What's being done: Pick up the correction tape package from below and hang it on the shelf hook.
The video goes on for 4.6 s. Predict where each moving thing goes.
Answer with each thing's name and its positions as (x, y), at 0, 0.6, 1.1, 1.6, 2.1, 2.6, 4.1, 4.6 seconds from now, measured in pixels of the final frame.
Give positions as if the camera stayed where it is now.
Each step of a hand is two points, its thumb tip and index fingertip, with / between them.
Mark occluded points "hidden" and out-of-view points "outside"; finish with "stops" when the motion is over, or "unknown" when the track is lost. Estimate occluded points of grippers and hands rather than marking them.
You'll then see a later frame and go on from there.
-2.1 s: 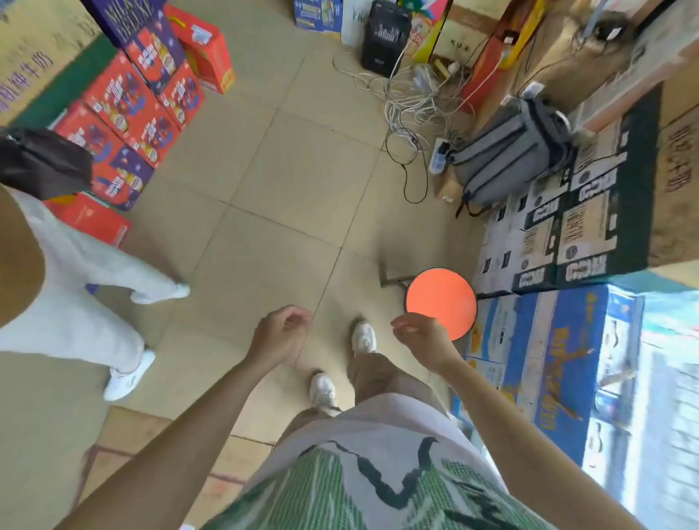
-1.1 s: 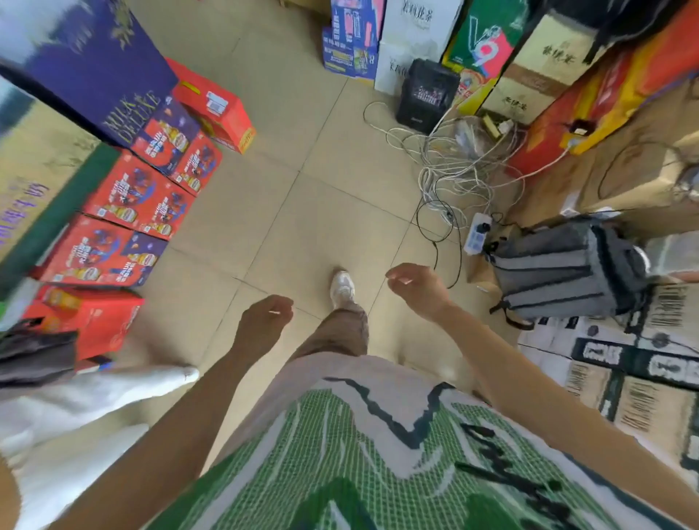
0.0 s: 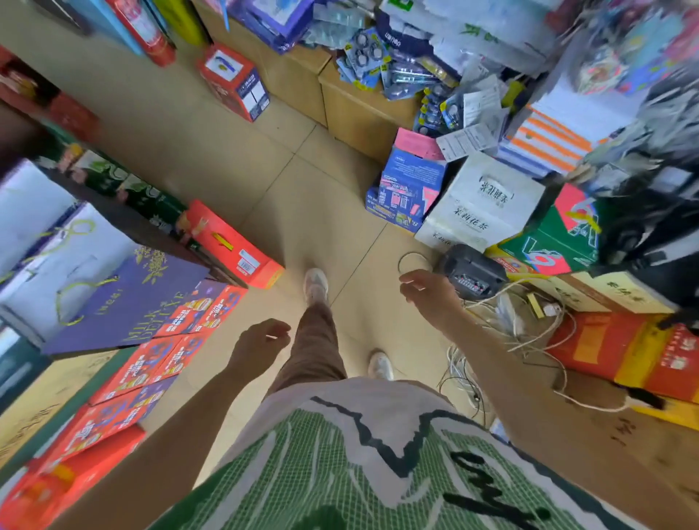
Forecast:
blue correction tape pack: (366, 52) (366, 52) (366, 52) (366, 52) (366, 52) (375, 43) (404, 37) outside
blue correction tape pack: hidden hidden hidden hidden hidden (356, 45) (367, 3) outside
left hand: (286, 341)/(290, 333) (274, 114)/(278, 119) (282, 21)/(287, 22) outside (350, 25)/(353, 21) (339, 51)/(348, 37) (359, 2)/(353, 1) outside
right hand: (404, 288)/(399, 284) (382, 167)/(380, 165) (373, 42)/(370, 45) outside (371, 33)/(388, 35) (376, 45)/(390, 47) (404, 33)/(414, 40) outside

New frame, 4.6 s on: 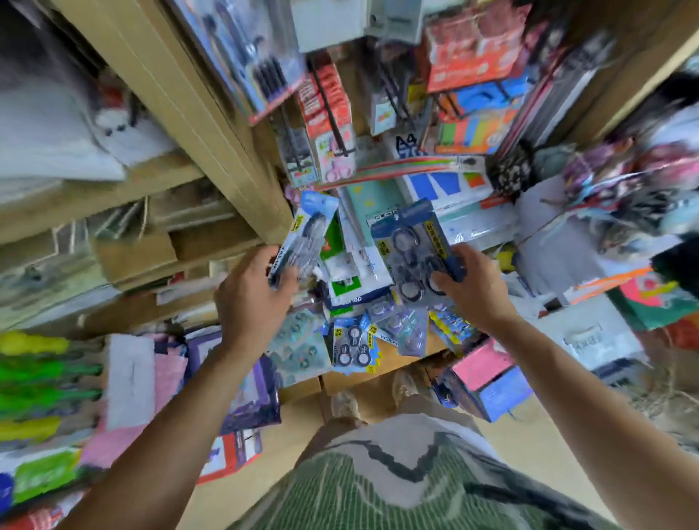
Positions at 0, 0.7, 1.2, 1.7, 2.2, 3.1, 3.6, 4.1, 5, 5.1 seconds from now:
blue correction tape pack: (414, 255) outside hidden hidden hidden hidden hidden hidden hidden hidden
blue correction tape pack: (303, 238) outside hidden hidden hidden hidden hidden hidden hidden hidden
left hand: (291, 265)/(280, 251) outside unknown
right hand: (436, 273)/(444, 263) outside unknown

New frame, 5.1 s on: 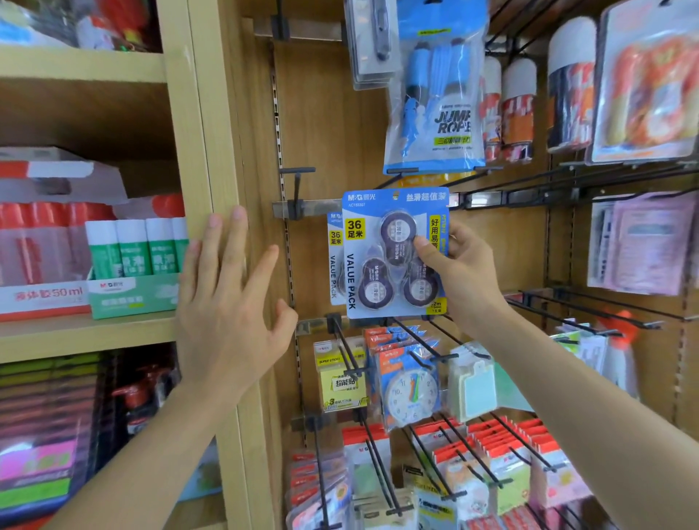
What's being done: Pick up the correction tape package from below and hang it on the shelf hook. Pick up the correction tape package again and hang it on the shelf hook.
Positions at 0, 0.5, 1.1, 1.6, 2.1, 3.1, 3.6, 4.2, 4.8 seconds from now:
blue correction tape pack: (395, 254) (386, 264) (370, 252) (362, 255) (370, 267) stops
left hand: (273, 291)/(263, 244) (272, 292)/(264, 246) (269, 296)/(263, 250) (270, 298)/(264, 255) (270, 300)/(272, 253) outside outside outside outside
right hand: (418, 240)/(420, 228) (401, 249)/(401, 243) (382, 243)/(397, 238) (342, 278)/(349, 243) (368, 315)/(360, 285) outside outside outside outside

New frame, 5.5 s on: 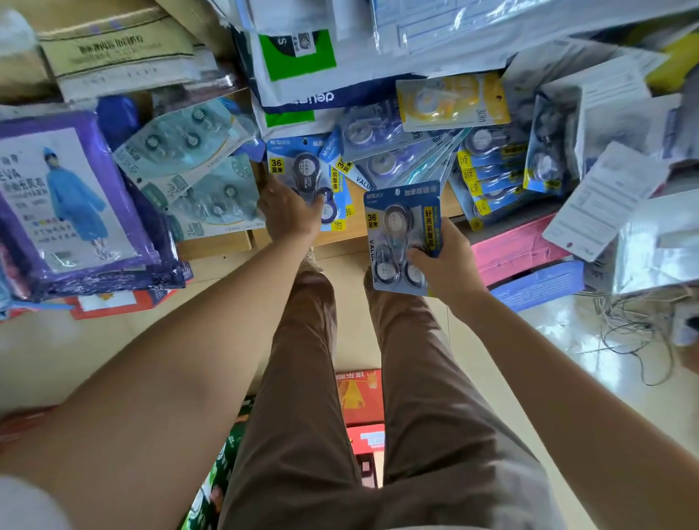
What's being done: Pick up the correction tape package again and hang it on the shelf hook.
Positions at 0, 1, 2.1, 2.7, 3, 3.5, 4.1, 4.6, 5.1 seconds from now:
blue correction tape pack: (403, 238) (487, 187) hidden hidden hidden hidden hidden hidden hidden
blue correction tape pack: (303, 178) (285, 174) hidden hidden hidden hidden hidden hidden hidden
left hand: (323, 193)/(268, 175) (275, 219)/(232, 180) unknown
right hand: (411, 249)/(417, 234) (514, 221)/(533, 194) unknown

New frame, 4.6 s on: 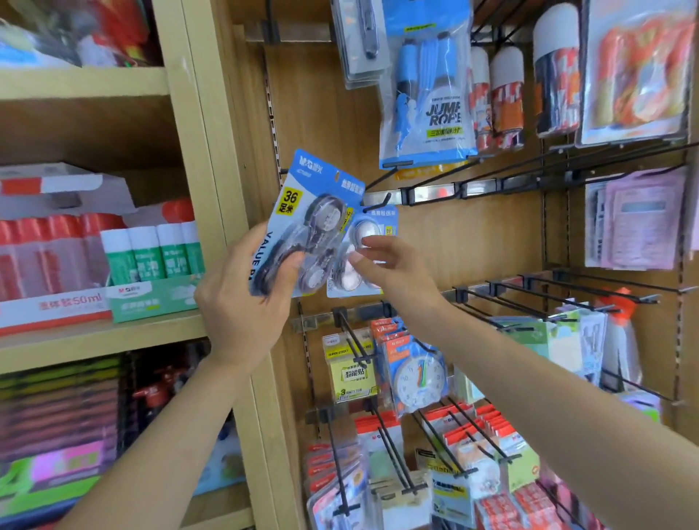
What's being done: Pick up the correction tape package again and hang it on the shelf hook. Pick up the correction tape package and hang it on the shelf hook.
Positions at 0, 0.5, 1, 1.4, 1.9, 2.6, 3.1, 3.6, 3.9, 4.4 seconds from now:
blue correction tape pack: (308, 225) (356, 243) (382, 247) (388, 250) (391, 258) (369, 251) (377, 263) hidden hidden hidden
left hand: (291, 247)/(262, 225) (279, 255)/(264, 220) (264, 266)/(255, 225) (263, 265)/(253, 228) (263, 268)/(254, 231) (265, 274)/(261, 237) (370, 432)/(372, 410) outside outside outside
right hand: (352, 255)/(362, 244) (374, 245)/(378, 230) (397, 243)/(400, 232) (404, 244)/(406, 235) (402, 243)/(408, 233) (384, 260)/(396, 234) (433, 380)/(424, 352) outside outside outside

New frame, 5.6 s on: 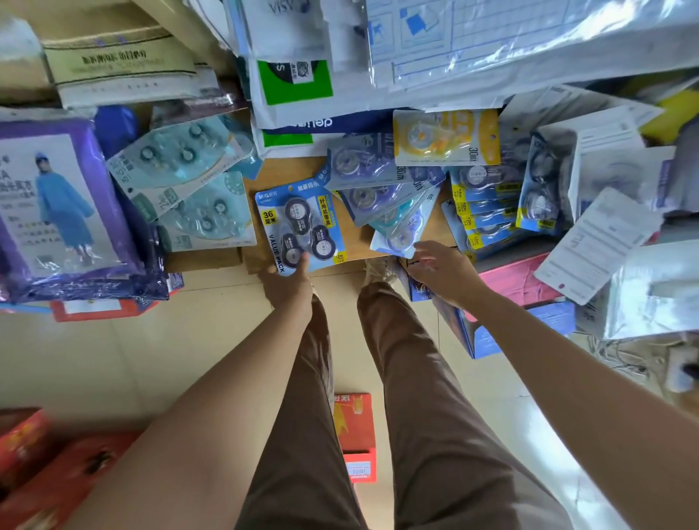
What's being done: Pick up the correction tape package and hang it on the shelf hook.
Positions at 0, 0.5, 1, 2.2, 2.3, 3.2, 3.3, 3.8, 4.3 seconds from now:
blue correction tape pack: (300, 226) (351, 271) (502, 310) (526, 297) (530, 297) (538, 314) (567, 319) hidden hidden
blue correction tape pack: (541, 186) (541, 186) (541, 186) (473, 162) (474, 164) (456, 195) (450, 199) hidden hidden
left hand: (307, 252)/(279, 262) (346, 313)/(332, 312) (451, 220)/(436, 221) (447, 175)/(441, 147) (462, 180)/(468, 141) (443, 207)/(431, 182) (439, 213)/(423, 185) unknown
right hand: (405, 266)/(410, 251) (374, 273)/(377, 258) (492, 314)/(505, 303) (512, 306)/(522, 292) (514, 307)/(523, 292) (521, 319)/(535, 307) (541, 323)/(561, 313) unknown

